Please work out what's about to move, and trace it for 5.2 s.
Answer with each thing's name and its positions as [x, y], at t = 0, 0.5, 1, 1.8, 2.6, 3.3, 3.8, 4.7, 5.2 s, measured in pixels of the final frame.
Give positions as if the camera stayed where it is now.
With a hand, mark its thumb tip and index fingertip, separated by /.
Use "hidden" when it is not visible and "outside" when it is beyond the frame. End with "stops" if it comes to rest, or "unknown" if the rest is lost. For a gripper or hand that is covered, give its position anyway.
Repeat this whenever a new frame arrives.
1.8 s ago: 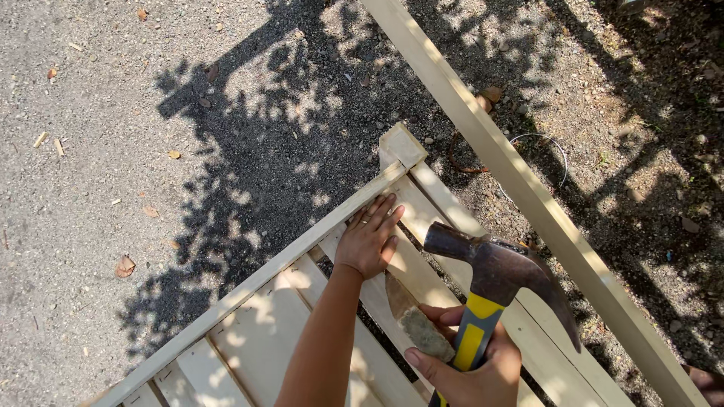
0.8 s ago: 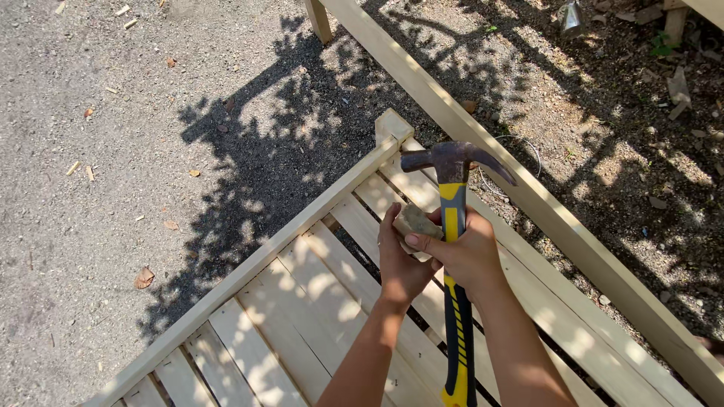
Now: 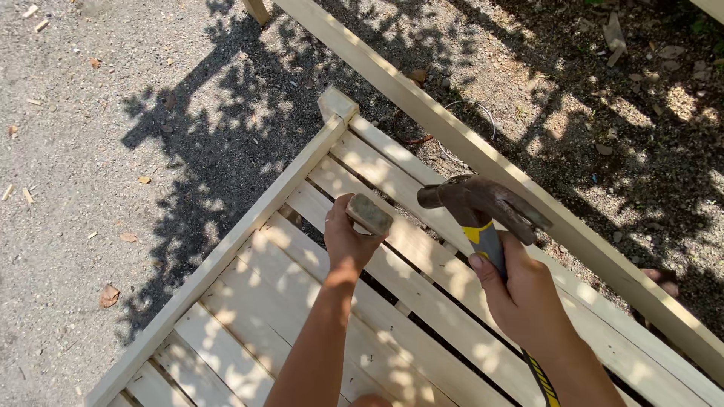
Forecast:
claw hammer with yellow and black handle: [496, 258] [462, 248] [470, 245] [387, 260] [379, 219] [375, 218] [379, 222] [356, 220] [356, 236]
wooden wedge: [366, 216] [365, 216] [362, 218] hidden [357, 233] stops
left hand: [387, 226]/[359, 199] [395, 224]/[369, 193] [396, 228]/[368, 198] [337, 258]/[332, 226] [337, 257]/[331, 223] [335, 256]/[323, 227] [332, 255]/[322, 231] [332, 254]/[325, 238] [328, 255]/[319, 239]
right hand: [480, 262]/[485, 252] [429, 245]/[448, 233] [441, 246]/[455, 252] [354, 263]/[366, 248] [349, 226]/[361, 223] [348, 224]/[362, 226] [349, 223]/[364, 222] [341, 225]/[356, 219] [334, 238]/[345, 234]

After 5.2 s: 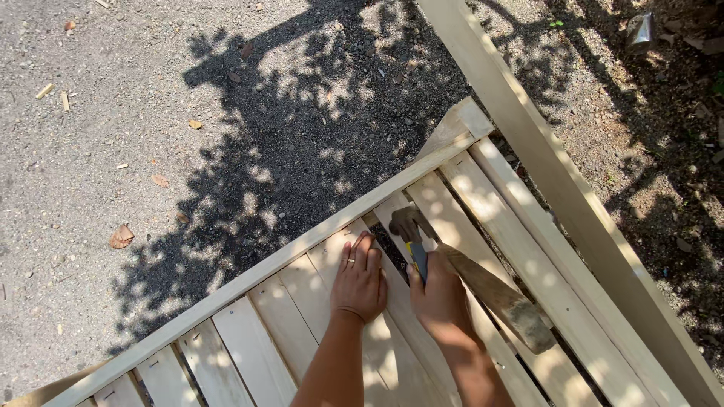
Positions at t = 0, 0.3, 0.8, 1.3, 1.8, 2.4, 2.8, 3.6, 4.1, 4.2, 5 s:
claw hammer with yellow and black handle: [420, 262] [489, 359] [534, 326] [546, 339] stops
wooden wedge: [498, 297] [498, 297] [498, 297] [625, 319] [489, 252] [550, 271] [551, 271] [550, 267] [552, 267] [555, 270] [538, 245]
left hand: [382, 273]/[377, 252] [380, 274]/[386, 244] [370, 273]/[376, 243] [363, 270]/[368, 236] [371, 272]/[363, 230] [386, 289]/[369, 246] [394, 295]/[378, 253] [397, 299]/[386, 271] [393, 297]/[382, 268] [391, 293]/[380, 266] [384, 267]/[374, 244]
right hand: [406, 262]/[417, 261] [476, 369]/[483, 343] [478, 318]/[507, 290] [547, 304]/[567, 290] [482, 280]/[484, 233] [429, 254]/[433, 238] [440, 260]/[442, 246] [448, 262]/[448, 248] [442, 255]/[445, 241] [439, 253]/[443, 237] [420, 214]/[427, 204]

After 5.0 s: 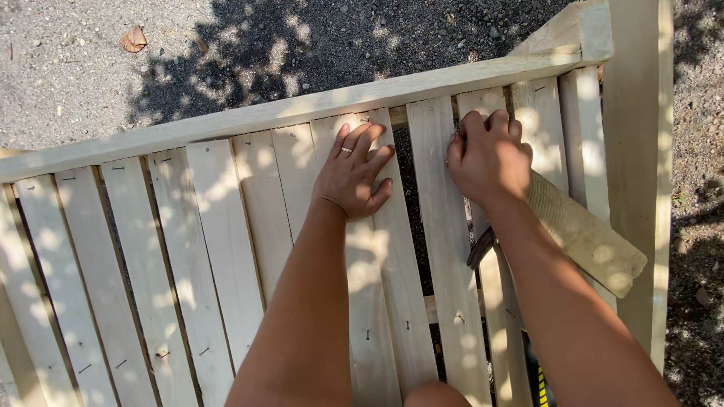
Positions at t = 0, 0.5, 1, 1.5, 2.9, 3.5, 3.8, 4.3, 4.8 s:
wooden wedge: [571, 226] [579, 225] [577, 223] [573, 223] [409, 164] [358, 200] [313, 203] [354, 198] [375, 163]
left hand: [389, 182]/[389, 153] [378, 175]/[392, 146] [376, 175]/[390, 145] [375, 173]/[384, 136] [332, 190]/[313, 176] [389, 211]/[372, 198] [339, 207]/[330, 192] [387, 196]/[364, 179] [386, 182]/[361, 159]
right hand: [455, 141]/[468, 134] [460, 137]/[474, 129] [457, 137]/[472, 129] [438, 155]/[471, 131] [449, 157]/[424, 101] [337, 227]/[344, 186] [232, 188]/[221, 182] [330, 147]/[314, 164] [469, 152]/[457, 134]

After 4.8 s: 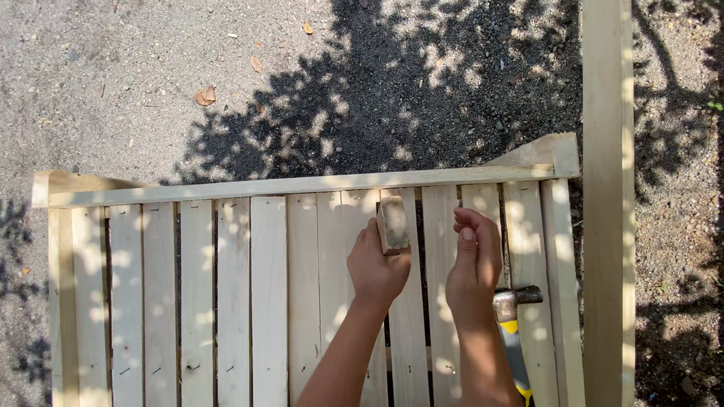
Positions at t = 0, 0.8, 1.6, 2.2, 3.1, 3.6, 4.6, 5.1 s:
claw hammer with yellow and black handle: [514, 353] [535, 256] [515, 252] [531, 258] [498, 273] [530, 277] [533, 318] [494, 286]
wooden wedge: [393, 226] [372, 209] [397, 218] [395, 225] [413, 219] [432, 219] [404, 238] [405, 238]
left hand: [400, 243]/[381, 222] [391, 230]/[382, 231] [408, 235]/[377, 211] [405, 236]/[375, 214] [406, 237]/[400, 241] [456, 239]/[442, 191] [413, 263]/[402, 221] [406, 264]/[396, 222]
right hand: [468, 232]/[460, 216] [524, 243]/[515, 241] [489, 242]/[503, 239] [504, 246]/[512, 241] [476, 268]/[491, 262] [509, 267]/[512, 270] [503, 303]/[519, 290] [446, 278]/[488, 258]

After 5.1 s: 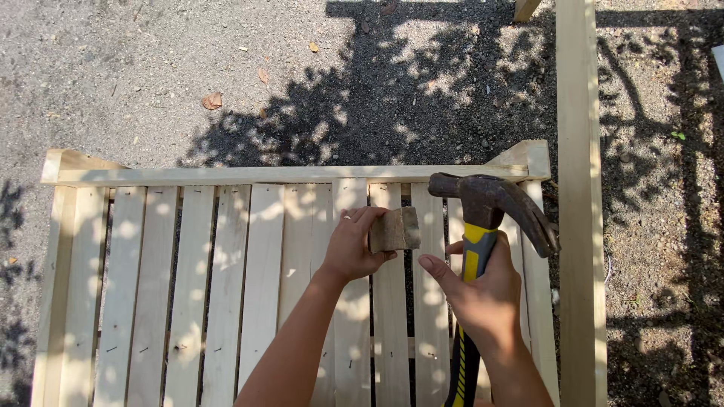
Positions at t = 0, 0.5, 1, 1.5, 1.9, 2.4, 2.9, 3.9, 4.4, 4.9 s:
claw hammer with yellow and black handle: [473, 266] [421, 244] [436, 271] [371, 229] [353, 231] [416, 264] [417, 261] [426, 267] [442, 273] [410, 259]
wooden wedge: [394, 231] [391, 236] [397, 253] [352, 232] [333, 233] [336, 233] [368, 229] [401, 252] [369, 236] [378, 223]
left hand: [394, 256]/[386, 215] [380, 265]/[347, 225] [384, 281]/[344, 232] [366, 260]/[349, 226] [327, 227]/[359, 209] [364, 233]/[338, 204] [387, 233]/[377, 219] [408, 259]/[390, 220] [386, 236]/[371, 213] [386, 232]/[377, 203]
right hand: [429, 257]/[468, 241] [401, 239]/[426, 231] [408, 274]/[435, 257] [338, 241]/[366, 217] [315, 240]/[345, 212] [408, 267]/[424, 259] [408, 265]/[424, 264] [413, 281]/[425, 267] [430, 276]/[439, 275] [400, 265]/[414, 266]

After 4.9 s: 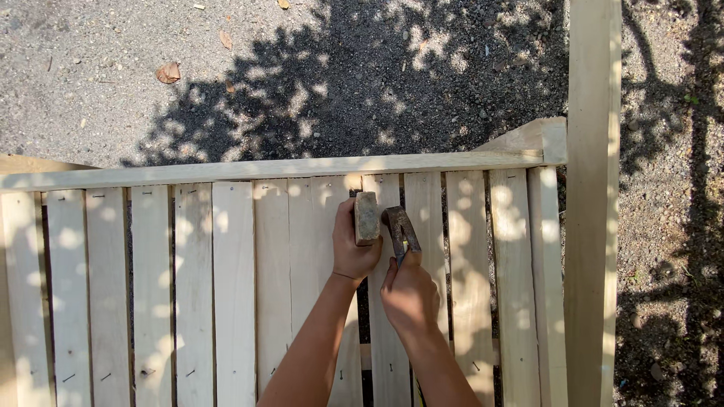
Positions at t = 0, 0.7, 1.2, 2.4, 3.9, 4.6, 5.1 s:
claw hammer with yellow and black handle: [404, 260] [464, 253] [456, 259] [456, 259] [456, 259] [455, 254] [437, 239]
wooden wedge: [366, 218] [361, 215] [357, 245] [357, 195] [354, 210] [360, 219] [370, 218]
left hand: [376, 228]/[365, 196] [375, 226]/[358, 191] [374, 232]/[361, 209] [376, 209]/[353, 174] [371, 223]/[348, 195] [371, 229]/[356, 205] [376, 232]/[359, 203]
right hand: [393, 260]/[408, 259] [449, 247]/[464, 222] [403, 275]/[405, 245] [406, 258]/[414, 225] [410, 275]/[414, 238] [444, 259]/[466, 247] [431, 248]/[445, 258]

